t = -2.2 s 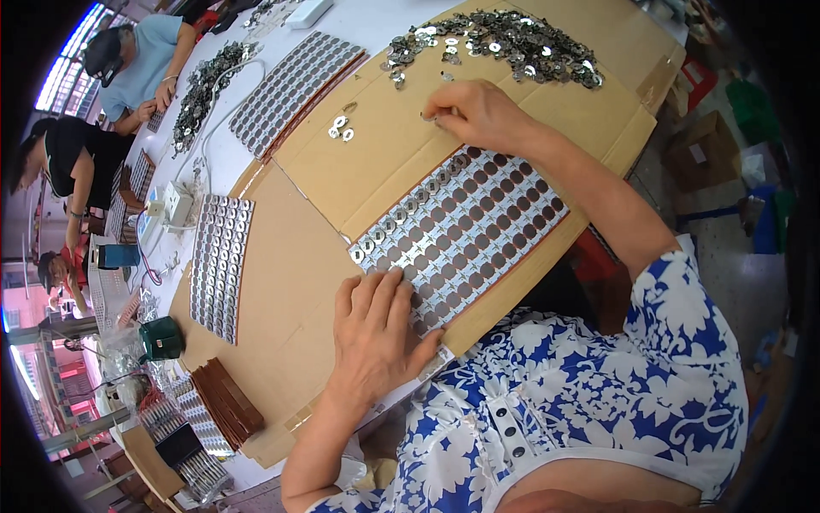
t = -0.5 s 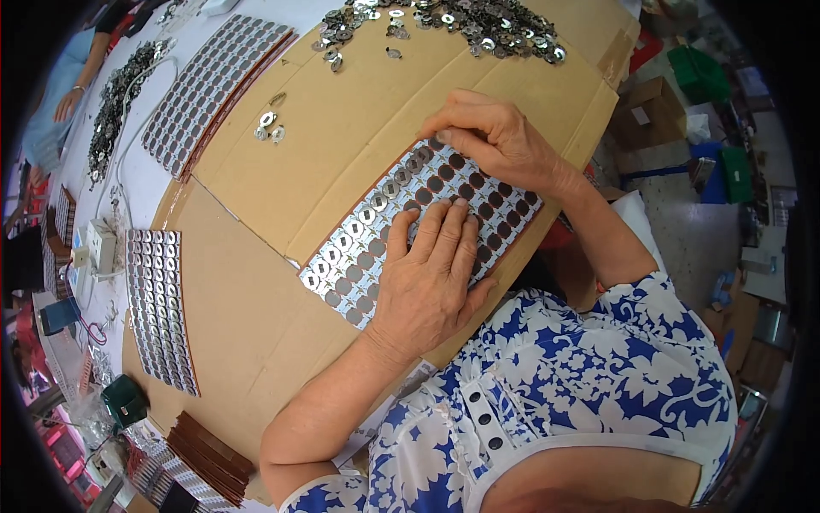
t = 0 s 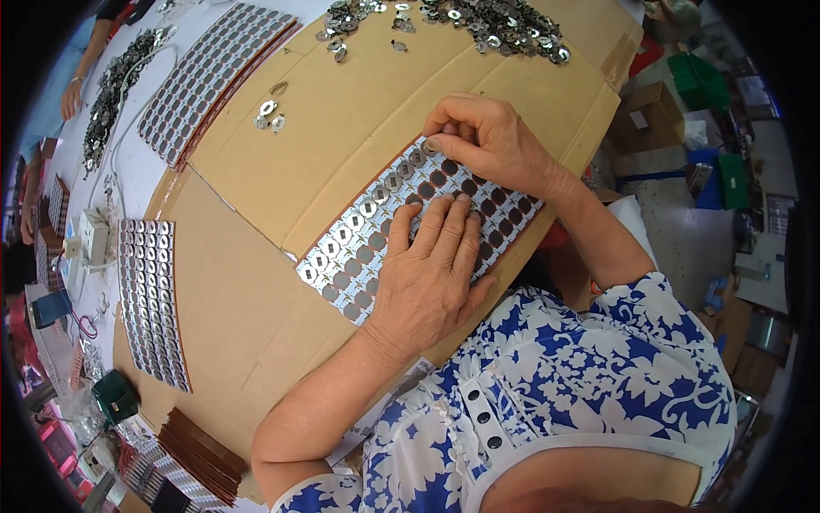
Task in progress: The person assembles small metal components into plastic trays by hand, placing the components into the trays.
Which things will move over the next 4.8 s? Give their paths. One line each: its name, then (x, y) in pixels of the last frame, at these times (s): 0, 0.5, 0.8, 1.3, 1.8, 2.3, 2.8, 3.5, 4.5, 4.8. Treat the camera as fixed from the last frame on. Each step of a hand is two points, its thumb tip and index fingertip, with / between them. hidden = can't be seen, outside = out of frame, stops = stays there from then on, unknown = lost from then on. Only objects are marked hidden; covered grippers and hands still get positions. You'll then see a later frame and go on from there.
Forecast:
tray with rows of round recesses: (420, 228) (418, 225) (414, 220) (412, 214) (411, 216) (411, 215) stops
small metal disc: (429, 142) (422, 145) (420, 139) (428, 124) (424, 127) (424, 126) (421, 126) (408, 101) (424, 119) (422, 116)
left hand: (477, 281)/(472, 220) (477, 276)/(470, 213) (472, 270)/(464, 207) (471, 268)/(463, 202) (475, 269)/(463, 202) (475, 268)/(463, 203) (473, 269)/(464, 203) (465, 265)/(453, 207) stops
right hand: (435, 143)/(437, 136) (434, 148)/(427, 141) (432, 140)/(426, 131) (439, 121)/(425, 117) (431, 124)/(427, 127) (431, 126)/(431, 128) (432, 127)/(436, 119) (419, 109)/(412, 103) (433, 121)/(429, 115) (434, 122)/(431, 116)

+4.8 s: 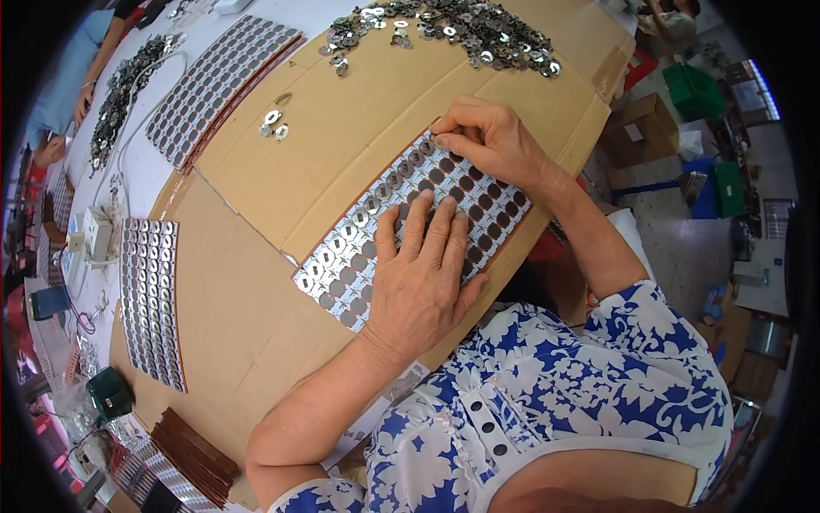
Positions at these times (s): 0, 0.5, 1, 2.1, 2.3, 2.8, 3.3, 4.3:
tray with rows of round recesses: (413, 228) (405, 234) (414, 222) (420, 228) (419, 229) (419, 230) (418, 232) (416, 212)
small metal disc: (433, 136) (390, 97) (343, 61) stops
small slotted metal disc: (281, 131) (281, 131) (281, 131) (461, 120) (447, 131) (445, 133) (445, 137) (427, 115)
left hand: (472, 281)/(462, 219) (479, 272)/(460, 218) (475, 280)/(464, 220) (479, 290)/(461, 224) (479, 289)/(459, 221) (481, 289)/(461, 223) (480, 287)/(461, 225) (476, 261)/(460, 202)
right hand: (443, 141)/(441, 135) (317, 125)/(309, 112) (453, 86)/(450, 76) (469, 122)/(461, 117) (452, 134)/(445, 134) (453, 137)/(452, 131) (457, 142)/(451, 136) (503, 106)/(496, 87)

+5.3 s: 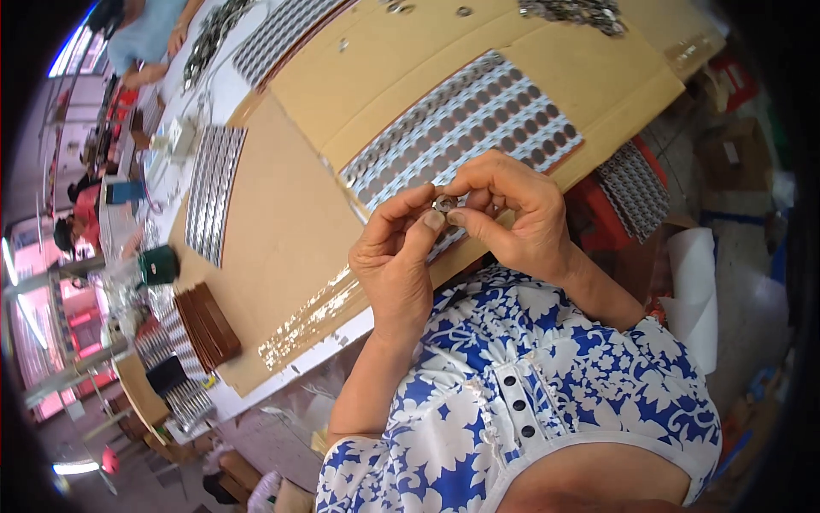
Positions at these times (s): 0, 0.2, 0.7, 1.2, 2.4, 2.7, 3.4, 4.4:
tray with rows of round recesses: (464, 139) (464, 139) (464, 139) (464, 139) (472, 168) (474, 167) (474, 168) (468, 158)
small round metal component: (445, 205) (421, 225) (410, 253) (426, 252) (430, 195) (428, 181) (426, 189) (426, 188)
left hand: (431, 215)/(426, 189) (407, 242)/(388, 214) (387, 267)/(375, 248) (373, 255)/(375, 243) (422, 257)/(413, 220) stops
right hand: (457, 215)/(454, 193) (432, 231)/(418, 211) (416, 256)/(392, 245) (415, 258)/(410, 250) (412, 195)/(406, 186) (414, 186)/(405, 180) (402, 190)/(401, 186) (414, 196)/(402, 188)

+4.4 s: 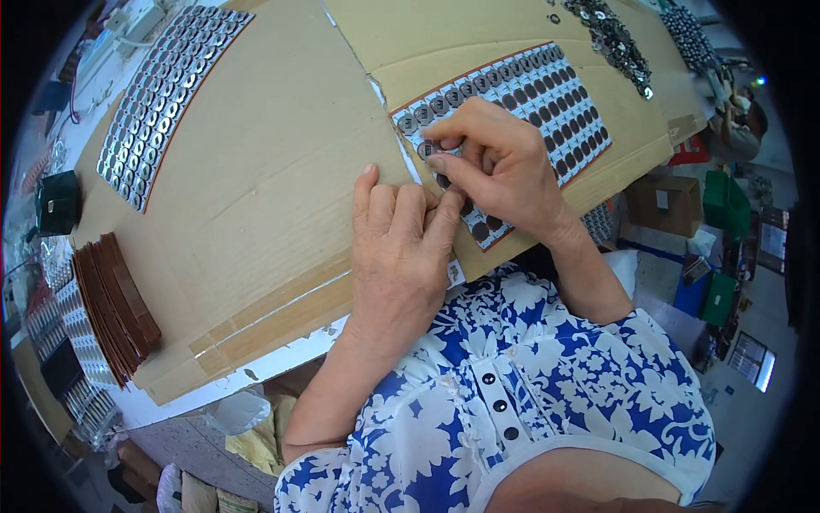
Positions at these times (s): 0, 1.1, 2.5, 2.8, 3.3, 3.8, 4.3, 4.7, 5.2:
tray with rows of round recesses: (507, 137) (520, 137) (519, 132) (535, 131) (586, 149) (578, 145) (566, 152) stops
small round metal component: hidden (476, 158) (448, 142) (449, 144) (488, 145) stops
small dark metal disc: (553, 18) (553, 18) (553, 18) (553, 18) (586, 24) (528, 112) (515, 130) (507, 138) (510, 137)
left hand: (434, 231)/(447, 191) (459, 231)/(460, 196) (485, 251)/(479, 199) (491, 251)/(479, 203) (503, 259)/(513, 208) (505, 256)/(515, 201) (501, 258)/(510, 205) (503, 258)/(512, 205) (512, 257)/(512, 204)
right hand: (446, 159)/(438, 145) (489, 162)/(472, 149) (462, 140)/(465, 133) (470, 148)/(464, 140) (589, 28)/(584, 18) (538, 126)/(524, 113) (520, 132)/(519, 126) (515, 139)/(516, 133) (518, 142)/(517, 131)

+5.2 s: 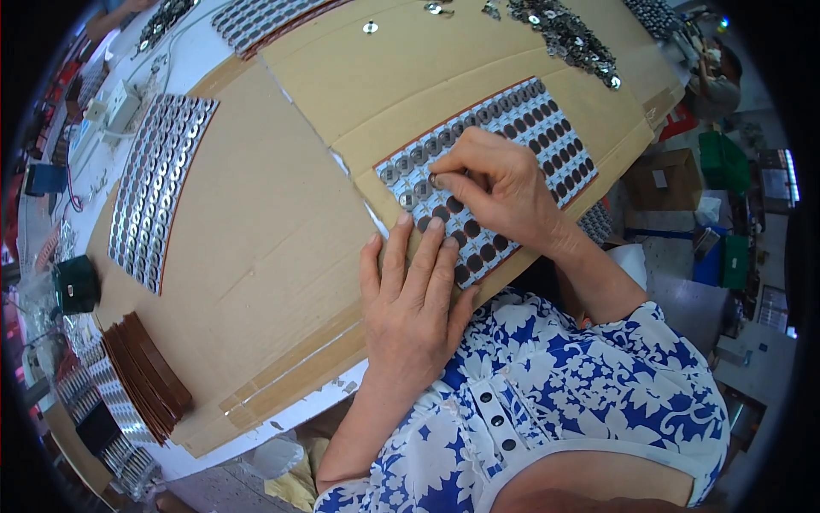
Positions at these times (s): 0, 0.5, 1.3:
tray with rows of round recesses: (489, 178) (508, 170) (506, 179)
right hand: (446, 181)/(442, 171) (448, 181)/(441, 172) (501, 66)/(486, 54)

